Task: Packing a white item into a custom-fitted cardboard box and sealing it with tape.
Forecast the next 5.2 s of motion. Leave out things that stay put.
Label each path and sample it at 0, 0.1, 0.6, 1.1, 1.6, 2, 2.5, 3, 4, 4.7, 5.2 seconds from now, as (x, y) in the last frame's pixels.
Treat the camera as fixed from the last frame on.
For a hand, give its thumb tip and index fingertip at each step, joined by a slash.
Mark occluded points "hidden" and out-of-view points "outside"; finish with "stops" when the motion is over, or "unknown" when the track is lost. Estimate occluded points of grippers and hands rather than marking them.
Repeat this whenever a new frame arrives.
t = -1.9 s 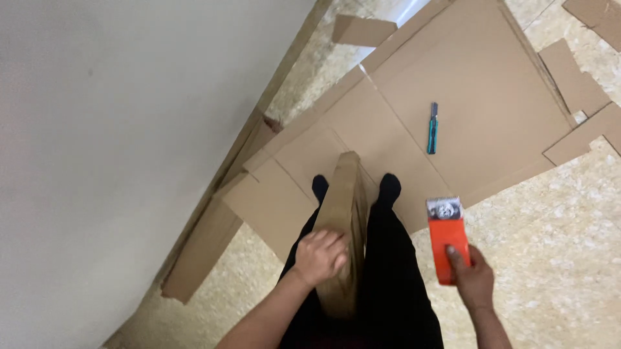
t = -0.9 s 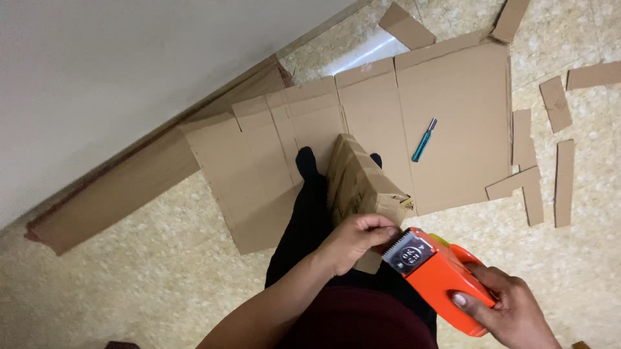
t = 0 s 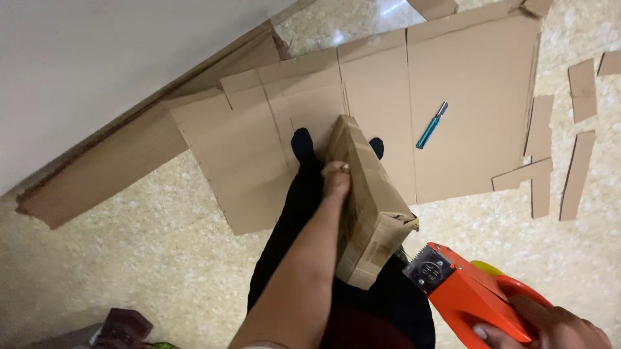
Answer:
flat taped cardboard box: (371, 204) (369, 201) (388, 209) (401, 209) (412, 202) (405, 214) (353, 236) (359, 219) (367, 199) stops
orange tape dispenser: (475, 296) (476, 291) (464, 294) (463, 283) (456, 274) (431, 234) (421, 219) (444, 221) (411, 315) (450, 324) (458, 290)
left hand: (346, 166)/(345, 166) (344, 162)/(322, 152) (420, 264)/(410, 253) (405, 274)/(401, 263) (399, 259)/(402, 227) (390, 252)/(388, 246) (380, 229)/(369, 225) (413, 154)/(399, 158) (313, 219)/(317, 220) (327, 178)/(312, 168) (389, 284)/(382, 266)
right hand: (483, 328)/(501, 280) (483, 326)/(506, 278) (477, 334)/(481, 292) (476, 311)/(476, 266) (471, 302)/(467, 263) (439, 250)/(434, 223) (419, 226)/(422, 212) (428, 208)/(443, 215) (413, 333)/(440, 301) outside/(474, 308) (461, 314)/(476, 287)

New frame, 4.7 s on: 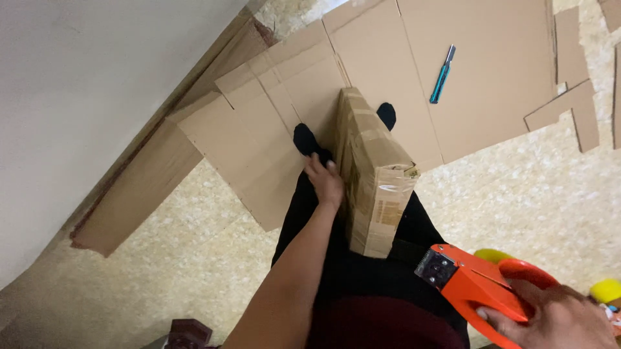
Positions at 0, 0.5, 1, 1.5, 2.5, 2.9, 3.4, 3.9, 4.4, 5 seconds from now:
flat taped cardboard box: (374, 174) (369, 173) (365, 188) (335, 180) (363, 181) (370, 184) (357, 183) (373, 152) (373, 152) (377, 157)
orange tape dispenser: (480, 289) (485, 254) (443, 214) (431, 204) (500, 292) (519, 269) (505, 260) (470, 289) (408, 305) (433, 289)
left hand: (331, 162)/(316, 155) (407, 256)/(397, 239) (390, 280)/(394, 254) (365, 228)/(374, 211) (397, 238)/(381, 232) (411, 230)/(398, 226) (402, 213)/(382, 214) (402, 259)/(412, 246) (318, 246)/(316, 243) (339, 191)/(334, 187)
right hand: (490, 316)/(505, 269) (492, 278)/(505, 248) (440, 225)/(448, 208) (411, 199)/(426, 199) (517, 300)/(507, 304) (543, 280)/(535, 277) (518, 268)/(525, 254) (482, 304)/(491, 278) (410, 329)/(432, 284) (440, 316)/(459, 274)

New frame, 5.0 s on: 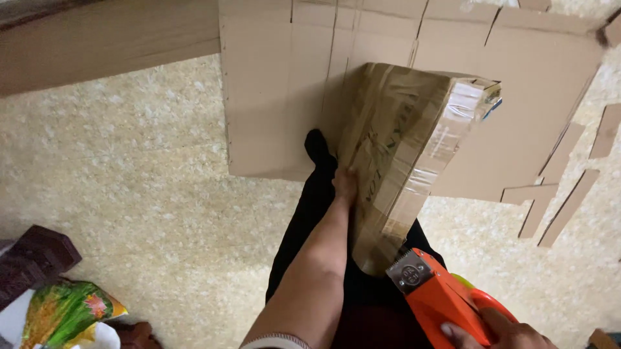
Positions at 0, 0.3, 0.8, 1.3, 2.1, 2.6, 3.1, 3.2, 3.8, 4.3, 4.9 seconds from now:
flat taped cardboard box: (406, 155) (412, 163) (419, 177) (433, 189) (365, 166) (363, 171) (349, 169) (352, 168) (358, 170) (362, 159) (420, 200)
orange tape dispenser: (446, 301) (449, 302) (457, 283) (440, 248) (437, 228) (449, 230) (449, 228) (448, 227) (448, 230) (511, 232) (509, 288)
left hand: (351, 168)/(345, 162) (416, 205)/(423, 189) (431, 264)/(408, 255) (408, 292)/(426, 267) (375, 247)/(378, 225) (393, 241)/(392, 217) (366, 235)/(375, 216) (367, 244)/(375, 223) (385, 253)/(386, 231) (390, 233)/(394, 207) (445, 283)/(434, 278)
right hand: (452, 328)/(476, 296) (455, 331)/(478, 292) (468, 307)/(480, 280) (450, 265)/(449, 241) (433, 231)/(438, 225) (426, 216)/(438, 212) (423, 216)/(436, 215) (422, 215)/(433, 214) (424, 214)/(432, 215) (492, 219)/(506, 225) (524, 292)/(512, 297)

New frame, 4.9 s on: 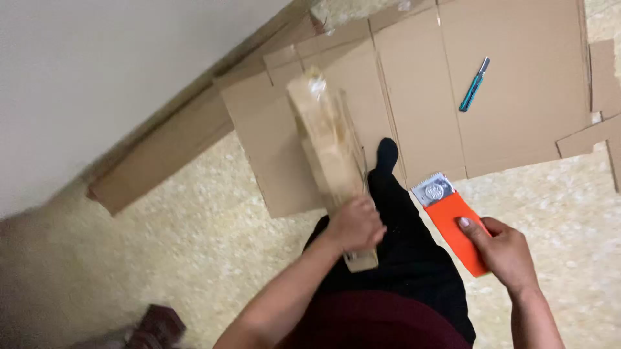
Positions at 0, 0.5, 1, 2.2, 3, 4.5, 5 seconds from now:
flat taped cardboard box: (335, 160) (306, 152) (297, 147) (372, 119) (297, 142) (288, 162) (297, 169)
orange tape dispenser: (454, 223) (437, 259) (382, 279) (469, 290) (393, 284) (393, 243) (398, 219)
left hand: (383, 232)/(375, 231) (334, 210)/(345, 199) (328, 246)/(337, 243) (333, 190)/(332, 192) (314, 250)/(332, 219) (307, 293)/(314, 264) (297, 325)/(318, 282)
right hand: (463, 220)/(467, 233) (445, 264)/(460, 257) (381, 291)/(404, 259) (518, 300)/(521, 262) (399, 310)/(417, 264) (402, 252)/(396, 224) (399, 226)/(400, 209)

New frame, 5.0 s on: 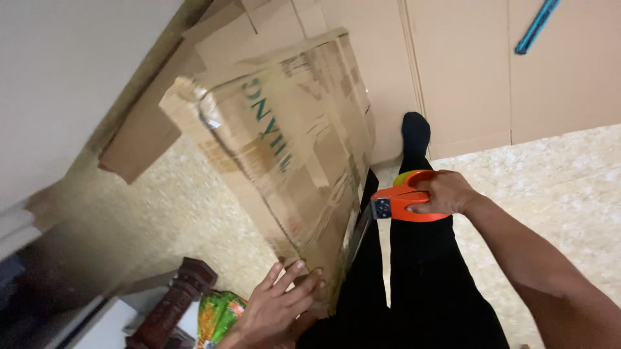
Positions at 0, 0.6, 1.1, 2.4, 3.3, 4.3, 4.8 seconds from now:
flat taped cardboard box: (286, 160) (291, 119) (293, 130) (342, 177) (353, 156) (319, 147) (319, 147)
orange tape dispenser: (409, 201) (412, 180) (455, 178) (574, 191) (542, 205) (387, 244) (322, 268)
left hand: (296, 333)/(318, 288) (369, 216)/(373, 195) (376, 231)/(381, 199) (322, 202)/(316, 181) (340, 123)/(345, 116) (259, 261)/(277, 242) (222, 245)/(222, 245)
right hand: (411, 211)/(413, 186) (401, 189)/(415, 175) (425, 169)/(447, 171) (580, 199)/(611, 203) (565, 215)/(587, 187) (406, 273)/(410, 219) (329, 297)/(329, 236)

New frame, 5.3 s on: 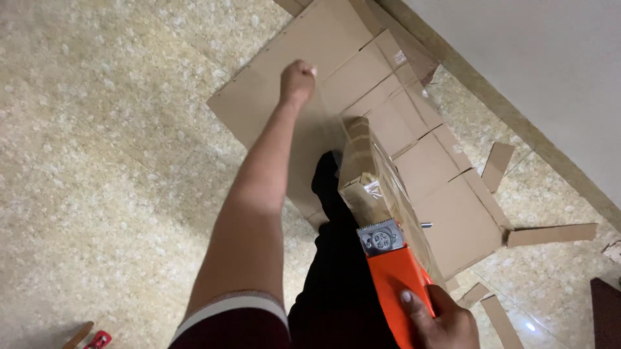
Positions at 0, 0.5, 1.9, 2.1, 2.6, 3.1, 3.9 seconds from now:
flat taped cardboard box: (383, 199) (386, 200) (457, 235) (454, 232) (425, 222) (391, 217) (354, 212)
orange tape dispenser: (398, 281) (395, 289) outside outside (424, 312) (413, 281) (413, 298)
left hand: (308, 69)/(307, 74) (355, 139)/(340, 126) (350, 113)/(339, 121) (345, 111)/(334, 119) (310, 110)/(303, 117) (289, 115)/(285, 121) (379, 316)/(382, 297)
right hand: (406, 291)/(416, 289) (402, 297)/(421, 288) outside outside (426, 334)/(433, 307) (411, 295)/(417, 277) (413, 302)/(418, 293)

